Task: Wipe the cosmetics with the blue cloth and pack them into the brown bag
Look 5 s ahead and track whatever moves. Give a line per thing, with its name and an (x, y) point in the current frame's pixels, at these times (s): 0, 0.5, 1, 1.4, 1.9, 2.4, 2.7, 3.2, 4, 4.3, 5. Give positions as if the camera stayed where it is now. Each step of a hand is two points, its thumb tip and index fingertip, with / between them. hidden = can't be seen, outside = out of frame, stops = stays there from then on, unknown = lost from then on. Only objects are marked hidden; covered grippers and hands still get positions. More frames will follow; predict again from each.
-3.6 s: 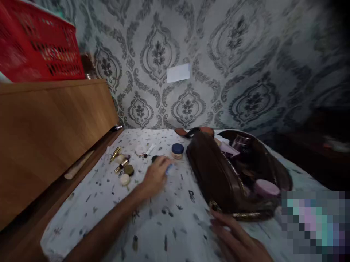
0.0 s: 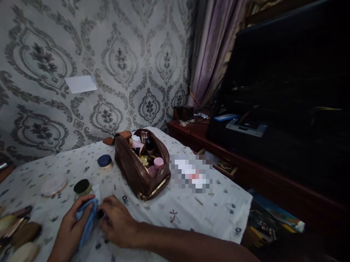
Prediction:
blue cloth: (87, 218) (93, 214) (88, 220) (91, 216) (81, 228) (47, 242) (61, 229) (78, 234) (63, 236) (96, 221) (80, 229)
white tube with black cap: (98, 196) (95, 193) (100, 210) (97, 219) (94, 223) (85, 224) (86, 226) (94, 226) (90, 225) (102, 219) (92, 224)
left hand: (94, 200)/(95, 196) (94, 209)/(99, 198) (94, 210)/(97, 206) (94, 213)/(99, 210) (80, 227)/(89, 228) (54, 234)/(63, 230) (66, 220)/(74, 218) (84, 229)/(91, 228) (75, 223)/(80, 221) (97, 223)/(100, 216) (93, 235)/(84, 233)
right hand: (103, 223)/(95, 209) (98, 225)/(98, 218) (106, 217)/(101, 217) (105, 219)/(101, 216) (104, 222)/(100, 221) (102, 219)/(95, 222) (102, 222)/(95, 224) (100, 228)/(96, 223) (103, 217)/(99, 213) (104, 218)/(102, 220) (93, 226)/(91, 218)

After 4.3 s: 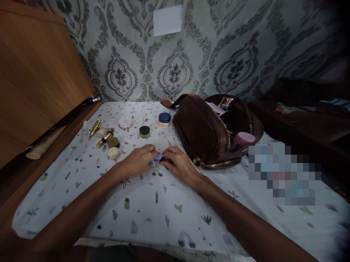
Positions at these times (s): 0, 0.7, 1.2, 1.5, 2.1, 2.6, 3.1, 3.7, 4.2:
blue cloth: (155, 159) (146, 158) (141, 160) (132, 162) (145, 160) (146, 159) (144, 159) (150, 162) (144, 156)
white tube with black cap: (158, 161) (154, 160) (155, 156) (152, 159) (158, 156) (158, 156) (157, 157) (161, 158) (170, 159)
left hand: (157, 162)/(158, 158) (155, 167)/(148, 162) (154, 166)/(147, 160) (150, 153)/(141, 157) (158, 168)/(152, 160) (158, 166)/(151, 161) (158, 165)/(151, 161) (164, 166)/(164, 159) (156, 146)/(160, 134)
right hand: (161, 161)/(159, 161) (158, 161)/(156, 156) (162, 153)/(162, 152) (162, 155)/(161, 151) (163, 153)/(162, 149) (163, 150)/(163, 151) (165, 152)/(161, 143) (162, 155)/(157, 152) (163, 152)/(163, 156)

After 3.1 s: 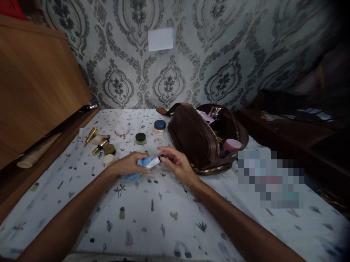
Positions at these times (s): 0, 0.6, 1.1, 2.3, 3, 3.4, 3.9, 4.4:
blue cloth: (140, 165) (145, 169) (140, 162) (138, 166) (149, 171) (150, 171) (142, 167) (142, 164)
white tube with black cap: (153, 163) (156, 164) (164, 166) (161, 167) (160, 159) (165, 155) (162, 155) (161, 155)
left hand: (153, 172)/(146, 168) (159, 173)/(159, 166) (151, 153)/(155, 141) (152, 151)/(151, 154) (159, 155)/(159, 150) (161, 161)/(160, 161) (152, 152)/(148, 154) (154, 148)/(147, 154)
right hand: (160, 158)/(156, 149) (157, 161)/(152, 158) (157, 159)/(158, 162) (155, 163)/(157, 162) (159, 161)/(162, 159) (164, 154)/(169, 152) (169, 148)/(167, 145) (169, 151)/(164, 148)

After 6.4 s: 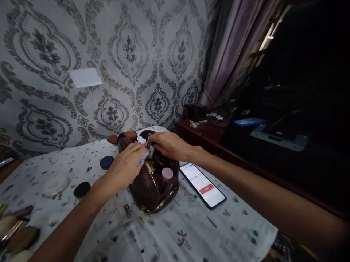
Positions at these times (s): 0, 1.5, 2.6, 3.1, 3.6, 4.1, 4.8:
blue cloth: (143, 159) (138, 162) (120, 202) (103, 194) (105, 191) (99, 215) (102, 233)
peach jar with navy blue lid: (107, 164) (107, 164) (107, 164) (107, 164) (110, 168) (111, 201) (108, 210)
left hand: (143, 156)/(149, 154) (145, 156)/(149, 151) (119, 188)/(122, 171) (99, 171)/(102, 158) (114, 169)/(116, 161) (114, 182)/(112, 181) (106, 194)/(108, 196)
right hand: (155, 145)/(147, 146) (156, 148)/(154, 151) (134, 223)/(128, 232) (112, 234)/(105, 239) (113, 234)/(108, 234) (114, 231)/(109, 227) (117, 227)/(115, 222)

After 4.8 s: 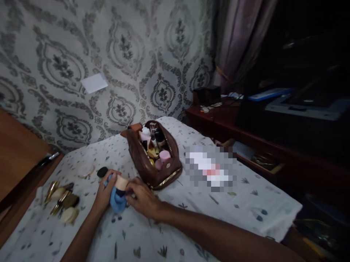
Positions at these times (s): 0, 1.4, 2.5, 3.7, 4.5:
blue cloth: (116, 201) (104, 216) (97, 193) (94, 213) (98, 206)
peach jar with navy blue lid: (121, 186) (114, 193) (103, 202) (102, 202) (111, 189)
left hand: (116, 173)/(120, 176) (101, 209)/(103, 193) (95, 196)/(105, 192) (98, 183)/(109, 200) (96, 186)/(104, 207)
right hand: (128, 198)/(126, 195) (107, 203)/(116, 187) (101, 209)/(108, 194) (105, 213)/(99, 193) (117, 198)/(108, 180)

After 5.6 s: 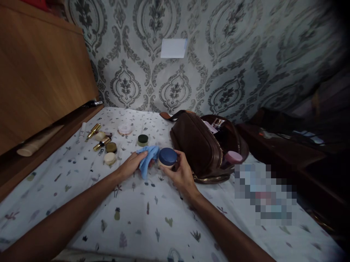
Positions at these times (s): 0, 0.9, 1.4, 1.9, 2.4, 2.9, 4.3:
blue cloth: (148, 159) (152, 156) (151, 162) (145, 163) (144, 160) (140, 161) (144, 169)
peach jar with navy blue lid: (167, 159) (157, 171) (157, 171) (161, 165) (161, 165) (160, 167) (155, 170)
left hand: (149, 150)/(153, 160) (159, 169)/(160, 162) (157, 164)/(158, 164) (146, 153)/(152, 144) (140, 146)/(145, 142) (140, 143)/(138, 144) (149, 152)/(151, 153)
right hand: (160, 165)/(170, 150) (149, 183)/(159, 152) (151, 181)/(159, 151) (155, 172)/(166, 149) (155, 172)/(161, 159) stops

